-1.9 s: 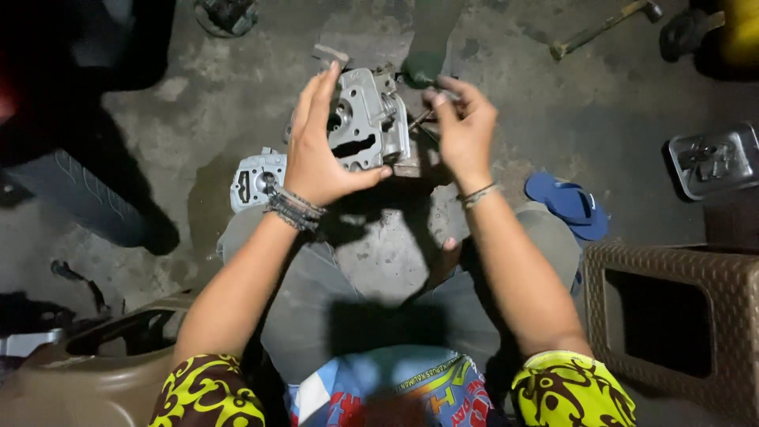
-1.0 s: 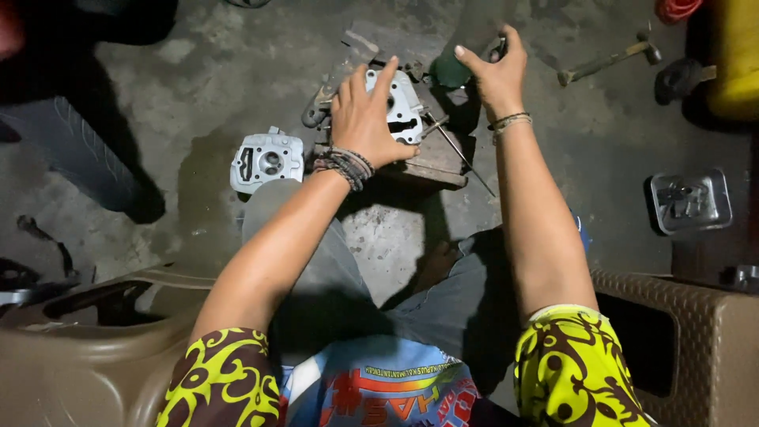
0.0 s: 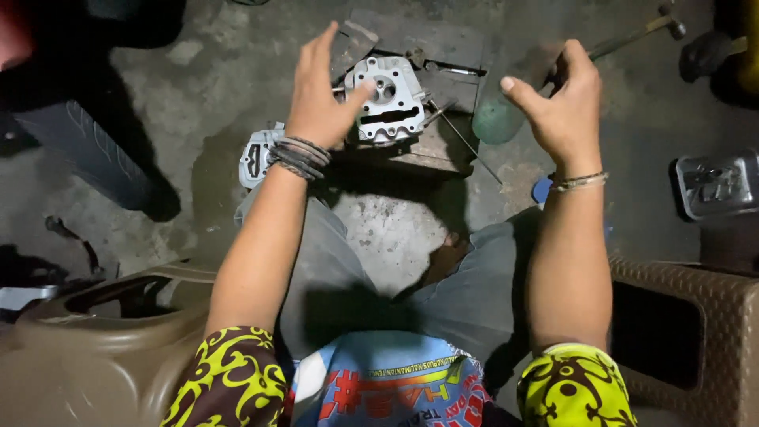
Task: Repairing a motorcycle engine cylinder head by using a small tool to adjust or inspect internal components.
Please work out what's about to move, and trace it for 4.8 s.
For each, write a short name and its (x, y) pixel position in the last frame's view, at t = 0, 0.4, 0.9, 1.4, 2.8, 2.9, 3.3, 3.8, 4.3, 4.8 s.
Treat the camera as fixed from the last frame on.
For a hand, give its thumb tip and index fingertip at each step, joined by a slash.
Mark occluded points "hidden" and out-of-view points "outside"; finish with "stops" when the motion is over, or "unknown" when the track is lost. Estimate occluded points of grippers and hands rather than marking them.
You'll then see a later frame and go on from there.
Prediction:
clear plastic bottle with blue cap: (519, 77) (506, 80) (511, 78) (498, 74) (478, 41) (475, 42) (339, 3) stops
small dark hand tool: (555, 76) (536, 74) (541, 72) (516, 74) (492, 57) (493, 55) (493, 56) (465, 54) (462, 56) (414, 87)
left hand: (368, 86)/(334, 26) (333, 49)/(322, 16) (349, 60)/(338, 29) (357, 70)/(350, 41) (348, 74)/(339, 40) (349, 74)/(341, 39) (349, 74)/(340, 42) (351, 76)/(341, 43) (352, 78)/(345, 45) (352, 94)/(353, 66)
right hand: (509, 84)/(537, 71) (506, 75)/(514, 71) (513, 68)/(511, 63) (486, 78)/(496, 75) (463, 64)/(495, 26) (464, 60)/(496, 24) (462, 66)/(498, 21) (439, 60)/(463, 29) (466, 63)/(457, 44) (425, 76)/(413, 76)

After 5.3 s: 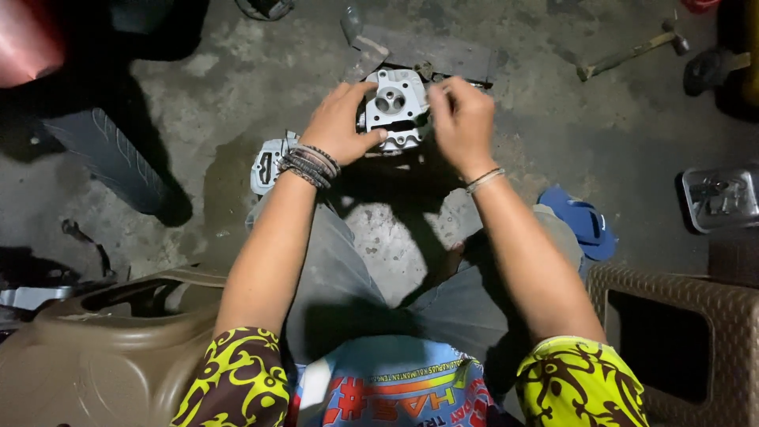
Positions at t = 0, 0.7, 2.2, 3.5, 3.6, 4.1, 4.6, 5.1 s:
silver cylinder head with studs: (395, 109) (396, 111) (393, 53) stops
clear plastic bottle with blue cap: (352, 24) (352, 24) (352, 24) outside outside outside outside (519, 51)
small dark hand tool: (427, 104) (450, 93) outside outside outside (500, 3) (495, 22) hidden
left hand: (378, 134)/(373, 85) (383, 146)/(374, 87) (328, 58)/(335, 44) (306, 57)/(299, 42) (303, 44)/(294, 26) outside outside (443, 17)/outside
right hand: (434, 92)/(436, 97) (474, 65)/(464, 78) outside outside outside outside/(502, 3) (458, 49)/outside (501, 71)/(533, 51)

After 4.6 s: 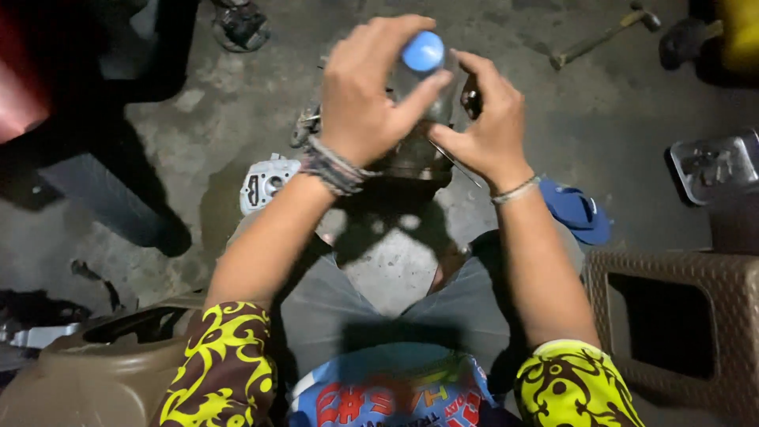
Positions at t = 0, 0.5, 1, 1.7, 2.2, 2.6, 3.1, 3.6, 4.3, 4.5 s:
silver cylinder head with studs: (362, 138) (362, 138) (362, 138) (383, 125) (380, 124) (377, 126) (365, 123) (365, 123) (364, 117) (367, 117)
clear plastic bottle with blue cap: (420, 109) (501, 110) (489, 151) (460, 177) (464, 181) (461, 189) (449, 195) stops
metal T-handle wrench: (458, 166) (458, 166) (458, 166) (458, 166) (458, 166) (458, 166) (458, 166) (436, 147) (501, 72) (480, 90)
small dark hand tool: (471, 97) hidden hidden hidden hidden hidden (512, 135) (468, 144) (484, 88) (456, 92)
left hand: (444, 78)/(430, 24) (416, 80)/(404, 38) (320, 83)/(317, 55) (380, 105)/(383, 75) (383, 107)/(383, 76) (381, 107)/(374, 79) (331, 96)/(318, 59) (328, 110)/(314, 85) (374, 147)/(344, 78) (378, 153)/(351, 80)
right hand: (434, 126)/(453, 57) (488, 116)/(521, 93) (483, 157)/(505, 136) (465, 175)/(475, 153) (462, 185)/(479, 155) (466, 199)/(484, 170) (494, 142)/(505, 147) (463, 153)/(473, 159) (452, 88)/(465, 85) (424, 92)/(434, 88)

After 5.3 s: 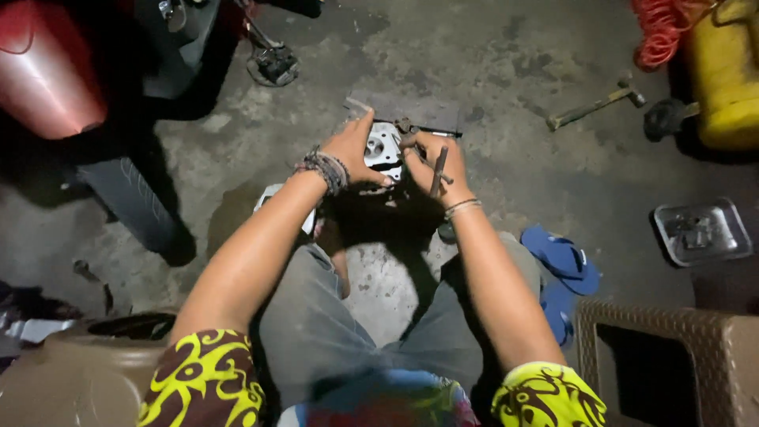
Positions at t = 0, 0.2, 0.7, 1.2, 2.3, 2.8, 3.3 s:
metal T-handle wrench: (432, 171) (435, 153) (429, 140) (416, 139) stops
left hand: (391, 181)/(369, 113) (385, 183)/(368, 111) (383, 184)/(372, 112) (381, 185)/(376, 120) (384, 188)/(366, 122) (381, 190)/(365, 122) (373, 192)/(366, 121)
right hand: (409, 150)/(406, 148) (407, 144)/(404, 144) (401, 134)/(401, 142) (395, 134)/(397, 143) (399, 135)/(403, 147) (394, 139)/(401, 147) (392, 136)/(395, 136)

